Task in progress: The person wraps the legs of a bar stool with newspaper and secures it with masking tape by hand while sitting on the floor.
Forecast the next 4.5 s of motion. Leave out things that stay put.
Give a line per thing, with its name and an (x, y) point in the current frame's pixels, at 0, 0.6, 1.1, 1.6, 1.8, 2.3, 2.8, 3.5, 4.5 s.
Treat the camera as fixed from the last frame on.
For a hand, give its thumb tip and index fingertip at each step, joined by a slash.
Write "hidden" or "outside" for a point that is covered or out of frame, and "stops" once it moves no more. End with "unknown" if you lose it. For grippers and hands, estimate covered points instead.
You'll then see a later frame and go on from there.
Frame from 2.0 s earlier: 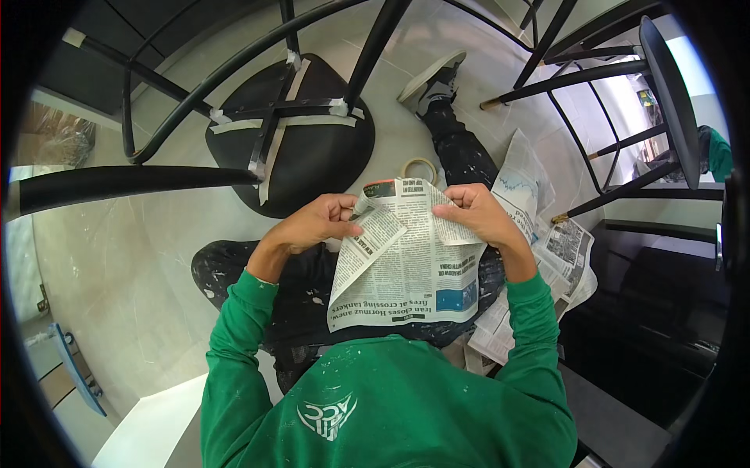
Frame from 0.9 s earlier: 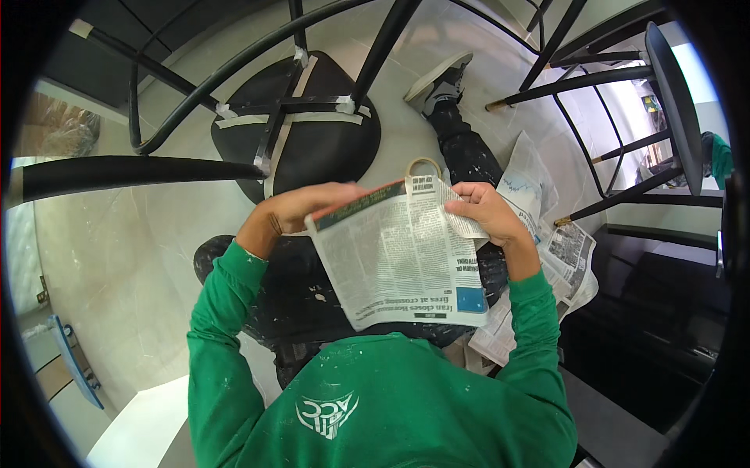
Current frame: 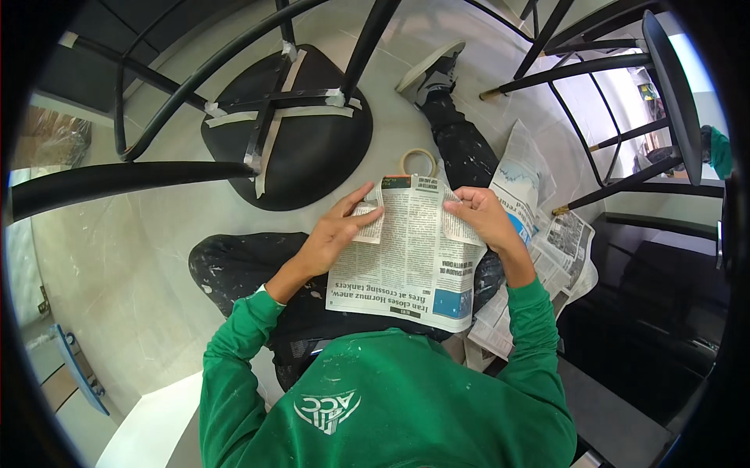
folded newspaper sheet: (404, 252) (399, 248) (354, 205) (323, 165) (319, 161) (323, 164) (320, 167) (325, 166) (328, 163)
left hand: (364, 235)/(376, 200) (359, 207)/(358, 219) (309, 183)/(302, 179) (283, 170)/(276, 160) (280, 178)/(273, 153) (311, 183)/(292, 155) (307, 172)/(286, 147) (315, 142)/(301, 121) (311, 138)/(301, 121)
right hand: (445, 205)/(441, 207) (436, 201)/(433, 201) (376, 154)/(377, 146) (343, 124)/(353, 116) (331, 117)/(338, 109) (329, 121)/(322, 113) (331, 127)/(321, 118) (342, 124)/(334, 115) (355, 119)/(363, 109)

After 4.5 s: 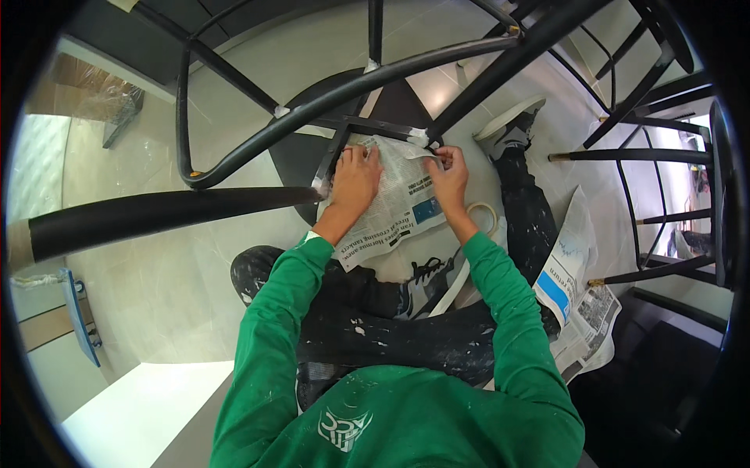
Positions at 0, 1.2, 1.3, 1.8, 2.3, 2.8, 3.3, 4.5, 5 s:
left hand: (380, 170)/(373, 150) (363, 143)/(362, 142) (363, 143)/(362, 142) (363, 146)/(364, 139) (368, 155)/(367, 145) (372, 169)/(372, 148) (373, 170)/(379, 146) (376, 166)/(368, 144) (393, 159)/(372, 141)
right hand: (427, 159)/(437, 150) (434, 160)/(429, 154) (434, 160)/(429, 155) (434, 161)/(427, 156) (434, 161)/(427, 156) (434, 162)/(429, 157) (436, 163)/(436, 157) (394, 184)/(401, 159) (429, 172)/(427, 154)

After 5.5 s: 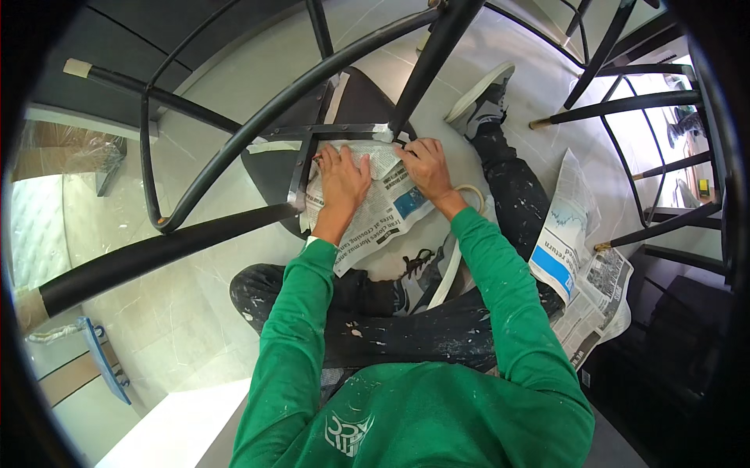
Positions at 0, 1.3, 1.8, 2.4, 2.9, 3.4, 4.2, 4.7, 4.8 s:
roll of masking tape: (470, 200) (464, 201) (465, 192) (446, 180) (433, 191) (402, 147) (398, 149) (392, 149) (391, 149)
left hand: (366, 157)/(343, 148) (389, 173)/(343, 144) (389, 164)/(353, 144) (374, 155)/(349, 142) (422, 171)/(415, 151) (329, 122)/(324, 129) (331, 137)/(325, 142) stops
right hand: (404, 158)/(397, 148) (448, 198)/(457, 190) (457, 199)/(466, 194) (454, 187)/(449, 181) (444, 192)/(440, 184) (398, 151)/(385, 119) (407, 156)/(394, 150) stops

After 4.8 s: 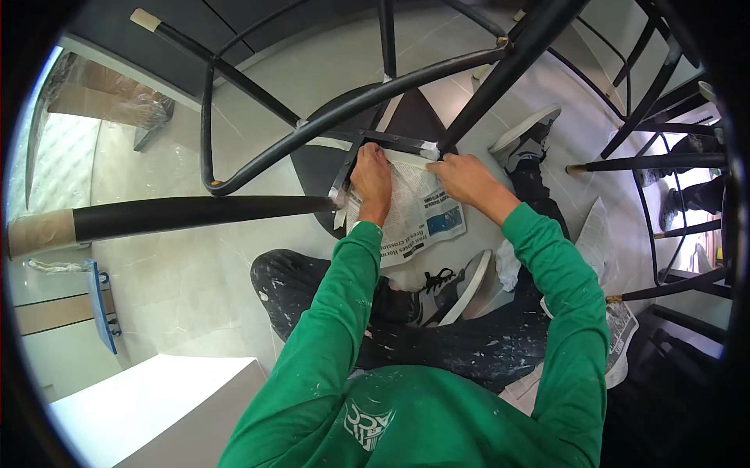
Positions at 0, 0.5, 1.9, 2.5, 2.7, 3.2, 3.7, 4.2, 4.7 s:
folded newspaper sheet: (408, 211) (408, 211) (416, 218) (402, 227) (407, 226) (409, 226) (417, 224) (405, 205) (393, 207)
roll of masking tape: (436, 167) hidden hidden hidden (435, 169) (456, 173) (463, 178) hidden hidden
left hand: (380, 149)/(375, 149) (379, 150)/(367, 142) (395, 165)/(388, 152) (420, 187)/(419, 159) (423, 191)/(422, 160) (423, 190)/(423, 158) (422, 191)/(427, 161) (441, 201)/(450, 170) (446, 205)/(451, 170)
right hand: (445, 177)/(438, 172) (437, 174)/(438, 176) (433, 173)/(435, 172) (434, 171)/(434, 171) (440, 174)/(434, 164) (456, 173)/(452, 167) (459, 178)/(459, 172) stops

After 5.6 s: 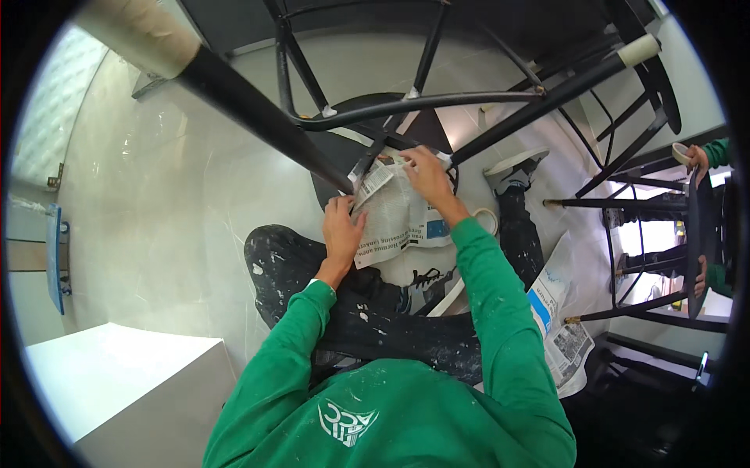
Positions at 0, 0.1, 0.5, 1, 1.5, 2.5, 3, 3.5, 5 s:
folded newspaper sheet: (396, 213) (389, 211) (384, 214) (385, 211) (381, 214) (384, 214) (395, 213) (397, 210) (387, 216)
roll of masking tape: (483, 221) (483, 221) (483, 221) (483, 221) (483, 221) (483, 221) (483, 221) (483, 221) (386, 195)
left hand: (360, 212)/(350, 198) (359, 211)/(352, 198) (354, 212)/(353, 202) (351, 211)/(349, 203) (351, 209)/(353, 202) (345, 209)/(345, 205) (392, 213)/(386, 182) (401, 221)/(379, 183) (381, 209)/(378, 197)
right hand: (407, 168)/(402, 156) (393, 166)/(386, 155) (385, 163)/(379, 155) (393, 171)/(385, 165) (392, 173)/(387, 168) (381, 182)/(388, 170) (385, 184)/(388, 170) (394, 176)/(396, 164) (399, 190)/(394, 192)

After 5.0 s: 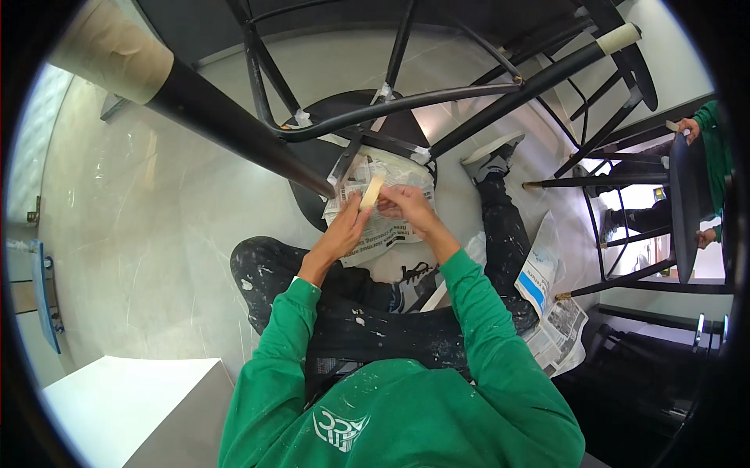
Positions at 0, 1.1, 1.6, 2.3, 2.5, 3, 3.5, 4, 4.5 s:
roll of masking tape: (371, 194) (361, 189) (357, 190) (352, 192) (352, 191) (351, 193) (354, 192) (351, 191) (320, 227)
left hand: (367, 209)/(362, 197) (372, 204)/(363, 189) (367, 208)/(359, 192) (363, 208)/(352, 189) (363, 208)/(352, 188) (362, 208)/(350, 187) (362, 205)/(355, 188) (358, 199)/(352, 199) (326, 215)/(321, 219)
right hand: (383, 188)/(378, 191) (369, 142)/(374, 142) (370, 148)/(375, 149) (368, 151)/(374, 153) stops

